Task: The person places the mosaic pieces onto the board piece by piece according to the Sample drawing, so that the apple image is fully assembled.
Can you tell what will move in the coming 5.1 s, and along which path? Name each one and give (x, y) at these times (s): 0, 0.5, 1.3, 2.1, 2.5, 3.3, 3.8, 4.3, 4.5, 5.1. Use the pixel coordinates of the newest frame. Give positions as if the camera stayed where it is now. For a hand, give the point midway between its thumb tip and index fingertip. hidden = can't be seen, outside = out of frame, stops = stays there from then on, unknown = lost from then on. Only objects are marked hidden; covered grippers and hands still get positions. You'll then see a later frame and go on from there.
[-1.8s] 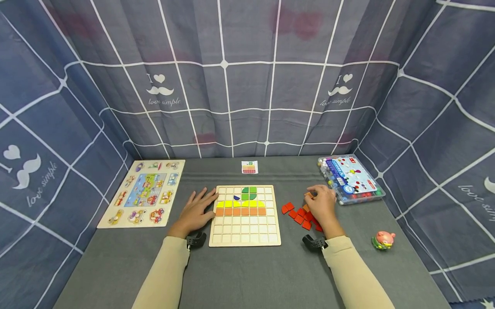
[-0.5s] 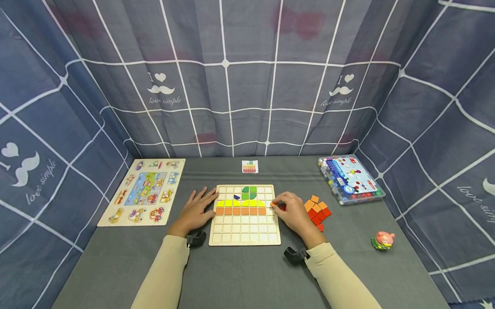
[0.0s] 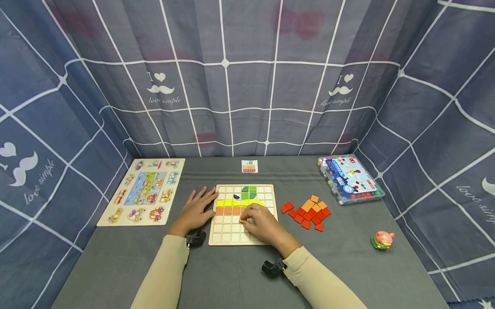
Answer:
orange square tile: (242, 221) (223, 220) (218, 219) stops
orange square tile: (314, 198) (314, 198) (314, 198) (314, 198) (314, 198) (313, 198) (311, 196) (278, 199) (262, 207) (231, 219)
right hand: (240, 223) (221, 223) (215, 223) (277, 202) (310, 198) (315, 201) (312, 199) (277, 202) (261, 208) (229, 223)

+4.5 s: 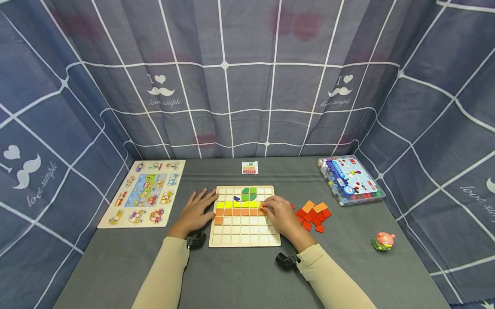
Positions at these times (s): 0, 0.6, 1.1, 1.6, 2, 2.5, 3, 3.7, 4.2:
orange square tile: (262, 209) (231, 221) stops
right hand: (261, 210) (228, 224) (224, 224) (226, 224) (244, 217) (292, 204) (310, 204) (311, 204) (302, 201)

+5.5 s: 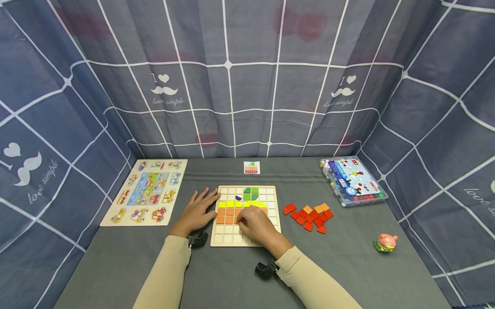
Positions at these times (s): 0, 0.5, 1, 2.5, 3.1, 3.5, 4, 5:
orange square tile: (308, 209) (308, 209) (308, 209) (307, 209) (307, 207) (301, 207) (275, 216) (247, 220)
right hand: (235, 223) (239, 222) (273, 209) (308, 212) (308, 209) (302, 210) (274, 218) (243, 225)

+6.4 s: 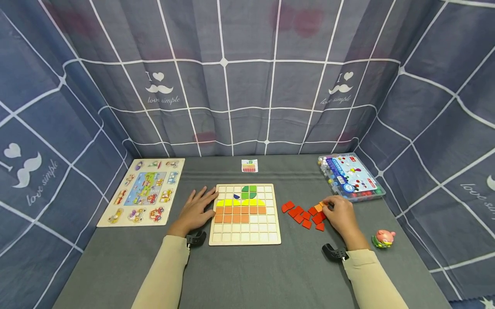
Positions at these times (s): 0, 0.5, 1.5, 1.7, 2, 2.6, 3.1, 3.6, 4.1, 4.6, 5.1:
orange square tile: (323, 203) (322, 204) (298, 200) (286, 203) (271, 206) (253, 218) stops
right hand: (325, 206) (324, 207) (298, 203) (286, 204) (270, 207) (251, 222) (250, 223) (271, 215) (313, 208) (316, 210) (318, 211)

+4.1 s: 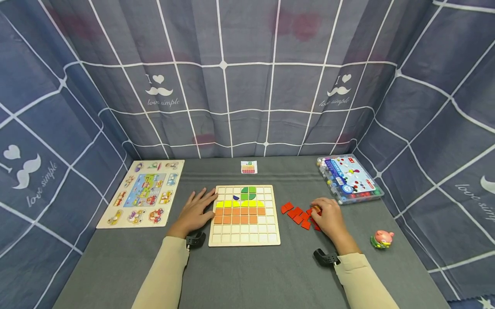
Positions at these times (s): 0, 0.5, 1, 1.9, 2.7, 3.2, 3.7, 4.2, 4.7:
orange square tile: (316, 209) (315, 209) (315, 209) (296, 205) (262, 219) stops
right hand: (312, 209) (315, 211) (317, 211) (297, 207) (260, 222) (258, 225) (267, 216) (289, 209) (288, 208)

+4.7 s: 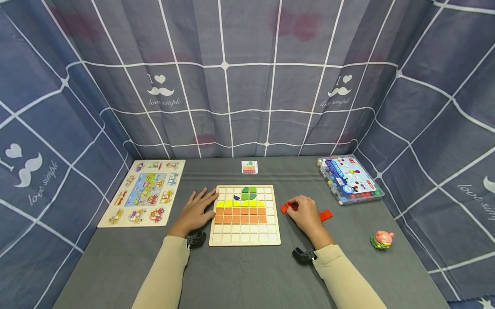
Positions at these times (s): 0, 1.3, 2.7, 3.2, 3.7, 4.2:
red square tile: (288, 205) (236, 228) (218, 228) stops
red square tile: (293, 213) (293, 213) (292, 213) (287, 213) (229, 227) (226, 228)
right hand: (288, 208) (234, 230) (284, 215) (283, 216) (228, 232) (222, 235)

